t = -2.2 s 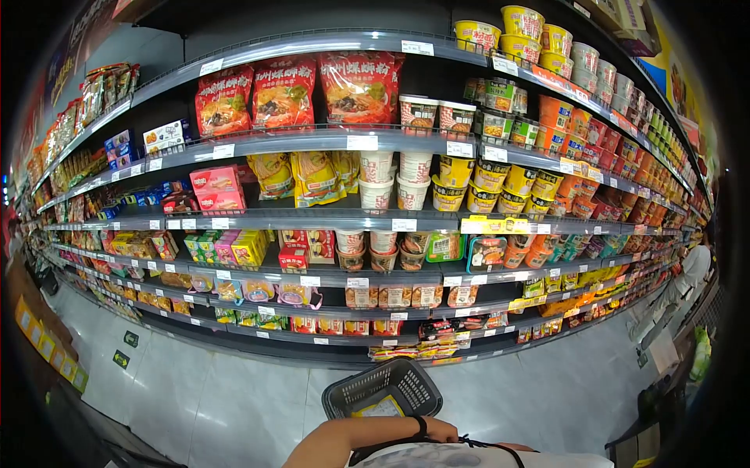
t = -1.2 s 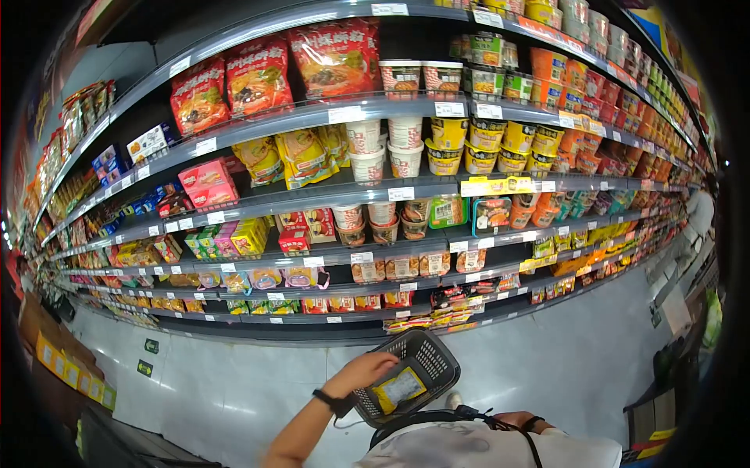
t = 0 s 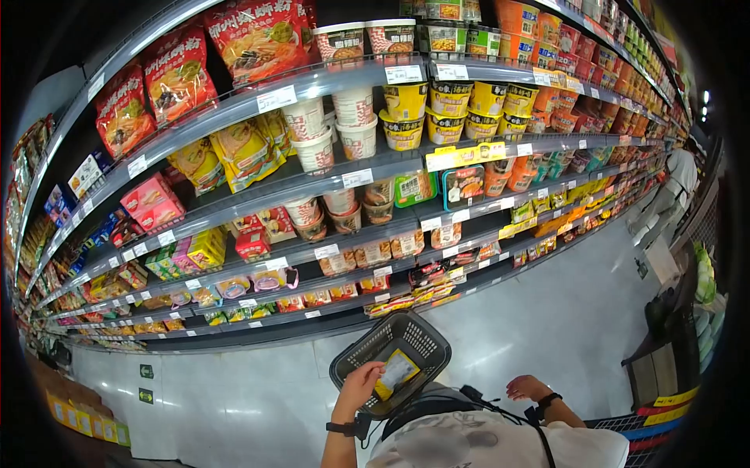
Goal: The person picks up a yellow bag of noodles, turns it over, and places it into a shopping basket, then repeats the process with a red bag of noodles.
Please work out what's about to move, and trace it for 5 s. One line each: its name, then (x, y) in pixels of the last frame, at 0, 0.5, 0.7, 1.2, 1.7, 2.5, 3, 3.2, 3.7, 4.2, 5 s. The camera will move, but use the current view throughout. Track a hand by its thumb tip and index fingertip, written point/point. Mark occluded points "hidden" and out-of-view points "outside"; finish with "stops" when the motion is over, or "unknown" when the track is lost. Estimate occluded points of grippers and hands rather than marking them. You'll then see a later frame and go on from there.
left hand: (378, 371)/(382, 365) (370, 303)/(371, 297) (363, 312)/(363, 306) (340, 332)/(340, 326) (267, 331)/(273, 325) (259, 326)/(266, 321) (232, 326)/(237, 319) (216, 321)/(222, 316) (198, 240)/(208, 237) (239, 163)/(219, 158) (221, 177)/(218, 171)
right hand: (513, 385)/(508, 387) (444, 258)/(443, 260) (393, 198)/(389, 193) (368, 183)/(361, 156) (352, 207)/(363, 179) (350, 272)/(346, 269) (326, 288)/(323, 286) (355, 346)/(349, 343) (360, 230)/(362, 229) (280, 196)/(280, 168) (283, 209)/(286, 173)

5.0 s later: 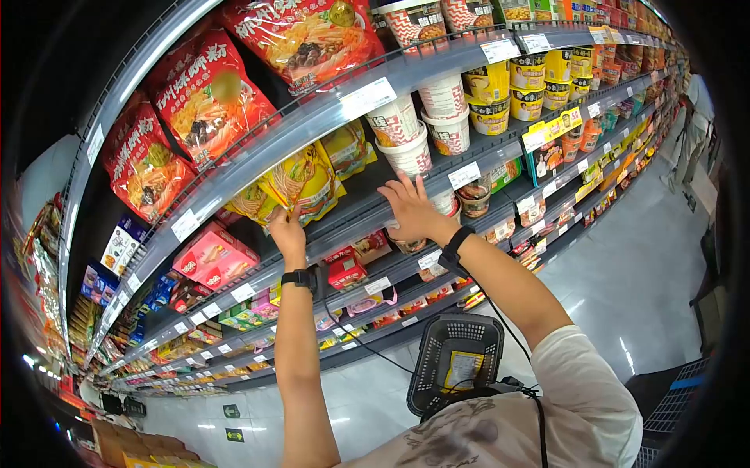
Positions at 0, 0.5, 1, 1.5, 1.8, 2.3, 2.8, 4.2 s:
yellow bag of noodles: (305, 184) (308, 182) (301, 196) (393, 215) (410, 225) (398, 249) (387, 304) (439, 362)
left hand: (298, 209)/(292, 203) (280, 234)/(282, 221) (273, 268)/(269, 261) (365, 302)/(360, 282) (382, 315)/(371, 282) (372, 326)/(361, 290) (369, 344)/(357, 324) (427, 373)/(428, 372)
right hand: (392, 230)/(384, 187) (390, 233)/(384, 188) (384, 246)/(383, 175) (458, 282)/(449, 217) (477, 285)/(472, 222) (465, 303)/(459, 243) (439, 332)/(431, 305) (458, 369)/(455, 364)

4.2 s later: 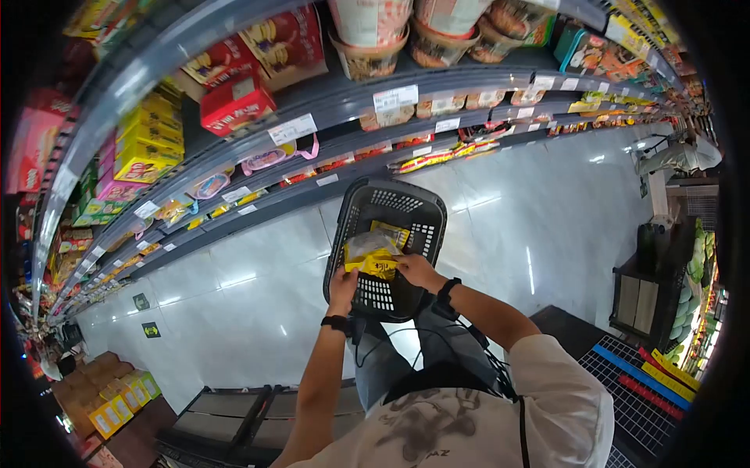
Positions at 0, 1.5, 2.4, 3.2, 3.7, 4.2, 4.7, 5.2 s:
yellow bag of noodles: (373, 254) (381, 285) stops
left hand: (355, 269)/(357, 266) (286, 287)/(287, 274) (84, 215)/(59, 166) unknown
right hand: (398, 268)/(393, 258) (378, 313)/(378, 308) (311, 340)/(303, 316) unknown

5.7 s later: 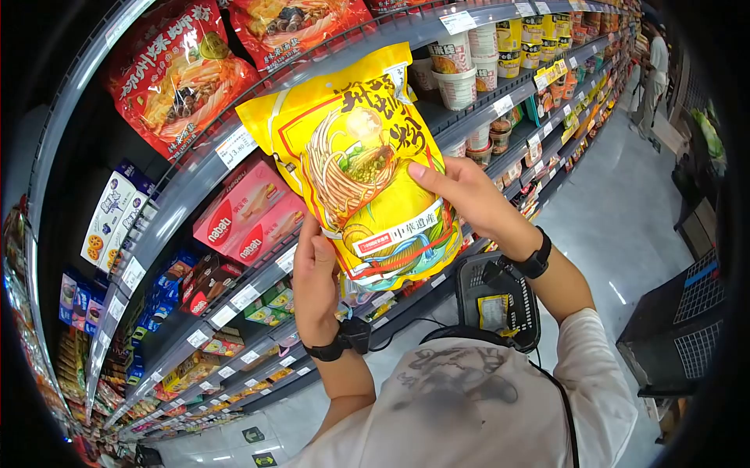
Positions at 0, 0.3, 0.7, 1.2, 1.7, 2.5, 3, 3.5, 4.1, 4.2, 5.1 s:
yellow bag of noodles: (357, 173) (362, 169) (375, 174) (378, 184) (409, 191) (487, 227) (499, 288) (499, 329) (493, 330) stops
left hand: (323, 233)/(323, 202) (328, 223)/(328, 193) (342, 223)/(340, 198) (340, 219)/(334, 195) (379, 211)/(367, 195) (491, 233)/(473, 222) (499, 290)/(490, 279) (497, 334)/(492, 330) (494, 317)/(497, 314) (493, 302)/(498, 298) (332, 143)/(303, 130)
right hand: (415, 169)/(399, 177) (421, 167)/(404, 175) (430, 174)/(413, 183) (432, 188)/(420, 196) (464, 195)/(452, 208) (542, 218)/(526, 214) (529, 275)/(526, 261) (512, 327)/(508, 324) (540, 288)/(537, 285) (540, 277)/(537, 274) (372, 134)/(361, 137)

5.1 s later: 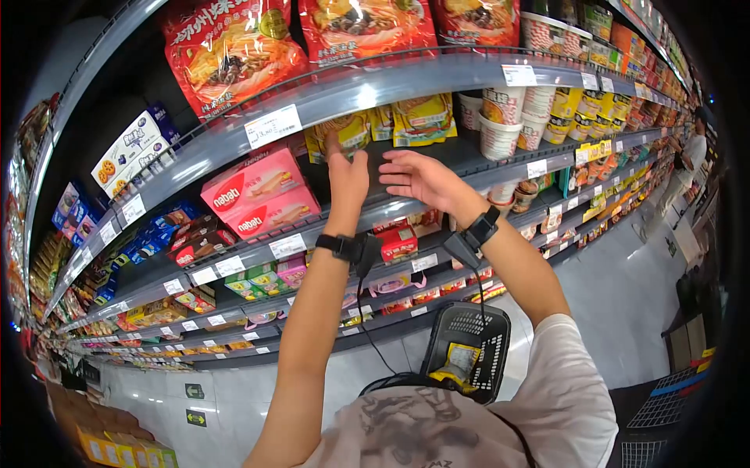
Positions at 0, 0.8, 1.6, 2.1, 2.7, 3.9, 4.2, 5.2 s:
yellow bag of noodles: (340, 135) (349, 142) (377, 178) (358, 224) (403, 184) (479, 229) (498, 245) (547, 290)
left hand: (359, 153)/(336, 131) (349, 144)/(328, 129) (333, 193)/(319, 180) (266, 208)/(262, 170) (331, 292)/(332, 229) (449, 304)/(440, 261) (481, 320)/(472, 282) (546, 342)/(526, 300)
right hand: (399, 159)/(388, 157) (376, 123)/(379, 114) (406, 174)/(415, 145) (387, 288)/(388, 232) (454, 262)/(427, 237) (538, 292)/(519, 263) (543, 306)/(533, 282) (583, 364)/(583, 328)

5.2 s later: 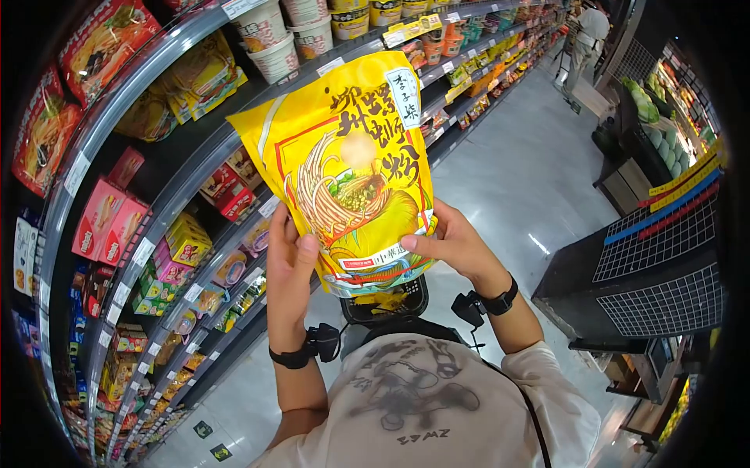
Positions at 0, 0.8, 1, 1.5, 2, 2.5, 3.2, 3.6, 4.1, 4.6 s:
yellow bag of noodles: (349, 178) (358, 245) (354, 249) (377, 273) (386, 284) (382, 289) stops
yellow bag of noodles: (205, 76) (205, 76) (205, 76) (205, 76) (205, 76) (205, 76) (205, 76) (205, 76) (212, 92) (200, 106)
left hand: (314, 235)/(292, 200) (338, 259)/(321, 229) (341, 254)/(330, 233) (361, 272)/(359, 273) (375, 279)/(373, 280) (371, 287)/(370, 290) (236, 169)/(239, 162) (188, 95)/(189, 90) (198, 94)/(198, 91) (187, 100)/(189, 98)
right hand: (404, 243)/(395, 201) (397, 241)/(387, 214) (384, 235)/(380, 229) (387, 262)/(382, 259) (397, 281)/(392, 280) (404, 280)/(404, 281) (322, 198)/(320, 195) (224, 77)/(220, 81) (209, 83)/(220, 75) (206, 91)/(211, 86)

